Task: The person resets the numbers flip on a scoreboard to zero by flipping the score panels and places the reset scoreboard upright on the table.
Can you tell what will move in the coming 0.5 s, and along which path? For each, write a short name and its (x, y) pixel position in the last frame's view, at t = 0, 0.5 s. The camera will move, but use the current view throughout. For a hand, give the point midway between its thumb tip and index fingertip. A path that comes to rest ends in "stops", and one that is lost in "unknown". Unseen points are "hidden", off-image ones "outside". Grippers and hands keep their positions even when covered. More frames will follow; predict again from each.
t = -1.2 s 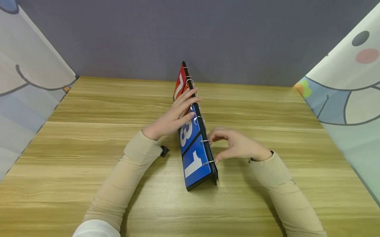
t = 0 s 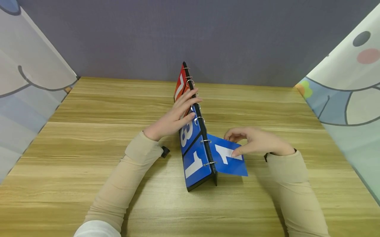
blue 1/0 number card: (229, 155) (239, 153)
right hand: (228, 151) (246, 142)

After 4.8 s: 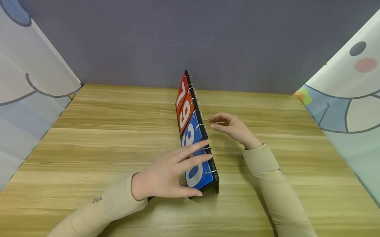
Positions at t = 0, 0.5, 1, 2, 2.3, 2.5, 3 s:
blue 3/2 number card: hidden hidden (210, 136) (222, 129) (226, 125) (229, 122) (232, 109)
right hand: (211, 123) (205, 132) (211, 134) (228, 120) (236, 112) (243, 107) (261, 93)

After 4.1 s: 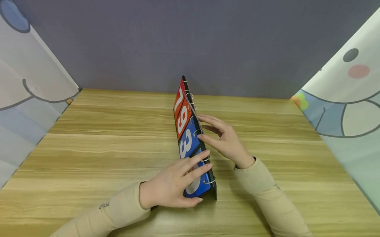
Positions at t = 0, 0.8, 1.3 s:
blue 3/2 number card: hidden (167, 135) (189, 140)

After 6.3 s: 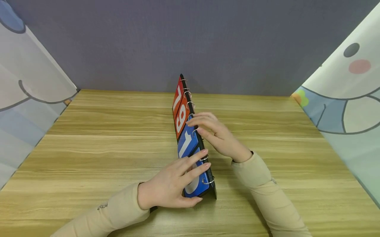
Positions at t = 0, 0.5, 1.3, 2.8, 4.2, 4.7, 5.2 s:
blue 1/0 number card: hidden hidden (207, 139) (229, 118) (183, 106) (163, 134) (179, 141)
right hand: (193, 126) (202, 119) (204, 126) (249, 97) (195, 128) (193, 136) (192, 137)

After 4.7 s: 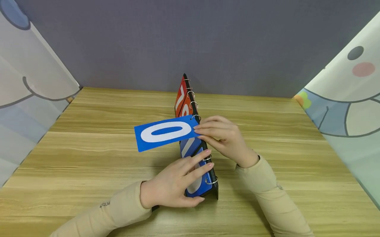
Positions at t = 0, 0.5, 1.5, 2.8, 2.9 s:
blue 1/0 number card: (167, 133) (183, 141) (189, 134) stops
left hand: (209, 186) (209, 186) (210, 187) (208, 170) (208, 170)
right hand: (196, 135) (196, 137) (204, 114) (201, 112) (202, 111)

